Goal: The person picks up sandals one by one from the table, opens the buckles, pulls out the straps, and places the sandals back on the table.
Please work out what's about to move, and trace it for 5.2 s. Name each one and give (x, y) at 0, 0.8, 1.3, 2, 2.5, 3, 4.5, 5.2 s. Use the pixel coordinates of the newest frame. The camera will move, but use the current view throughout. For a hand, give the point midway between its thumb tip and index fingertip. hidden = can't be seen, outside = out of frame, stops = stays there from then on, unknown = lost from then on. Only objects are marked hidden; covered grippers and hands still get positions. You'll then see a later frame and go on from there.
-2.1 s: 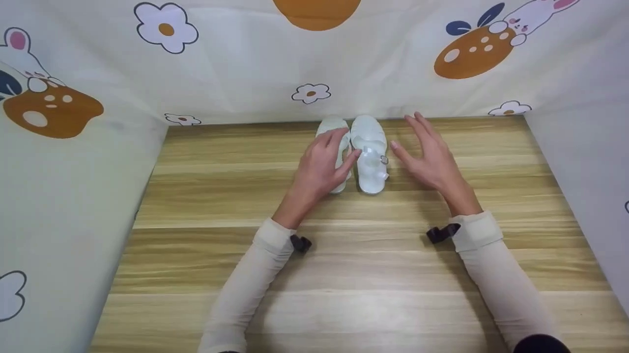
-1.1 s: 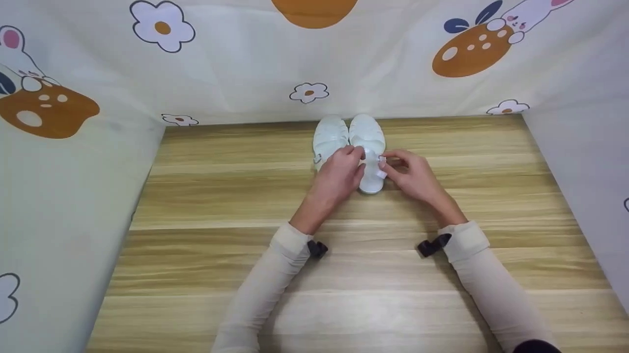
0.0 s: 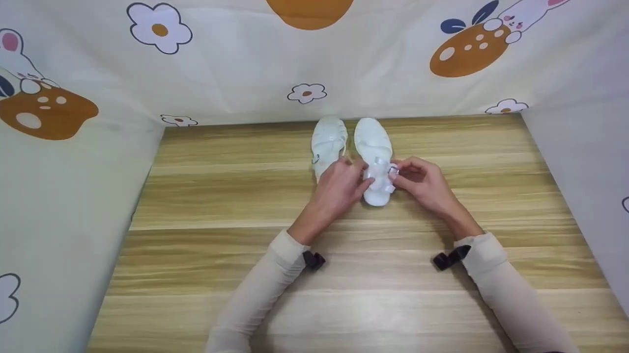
white buckled sandal: (375, 162) (370, 190) stops
left hand: (365, 177) (361, 208) (377, 196) (382, 203) stops
right hand: (388, 178) (388, 205) stops

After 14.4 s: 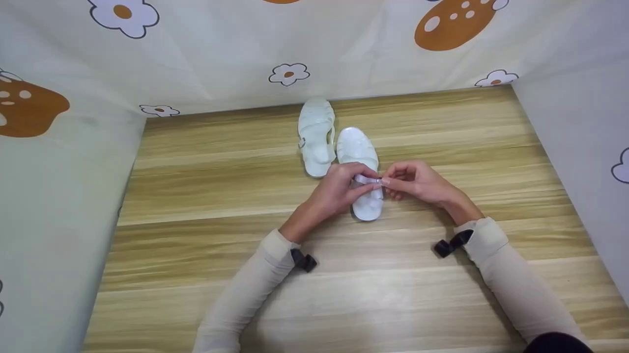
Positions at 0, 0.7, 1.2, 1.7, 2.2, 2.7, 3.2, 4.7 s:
white buckled sandal: (362, 174) (362, 175) (361, 174) (362, 175) (363, 175) (362, 175) (366, 171) (364, 133)
left hand: (376, 185) (373, 184) (370, 181) (369, 175) (365, 165) (354, 178) (360, 174) (365, 137)
right hand: (380, 187) (378, 184) (378, 186) (377, 184) (375, 186) (375, 185) (378, 182) (372, 141)

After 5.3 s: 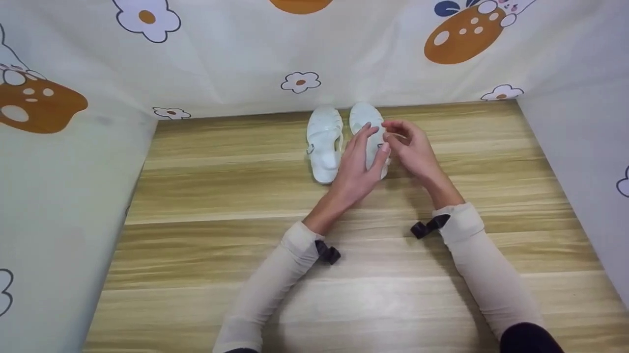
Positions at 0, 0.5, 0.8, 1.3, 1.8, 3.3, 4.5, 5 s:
white buckled sandal: (325, 145) (325, 145) (325, 145) (324, 145) (328, 148) (338, 170) stops
left hand: (378, 138) (325, 128) (310, 132) (306, 147) (311, 154) (323, 177) (320, 185) (320, 183)
right hand: (379, 133) (350, 140) (337, 146) (326, 147) (329, 156) (348, 165) (329, 184) (327, 183)

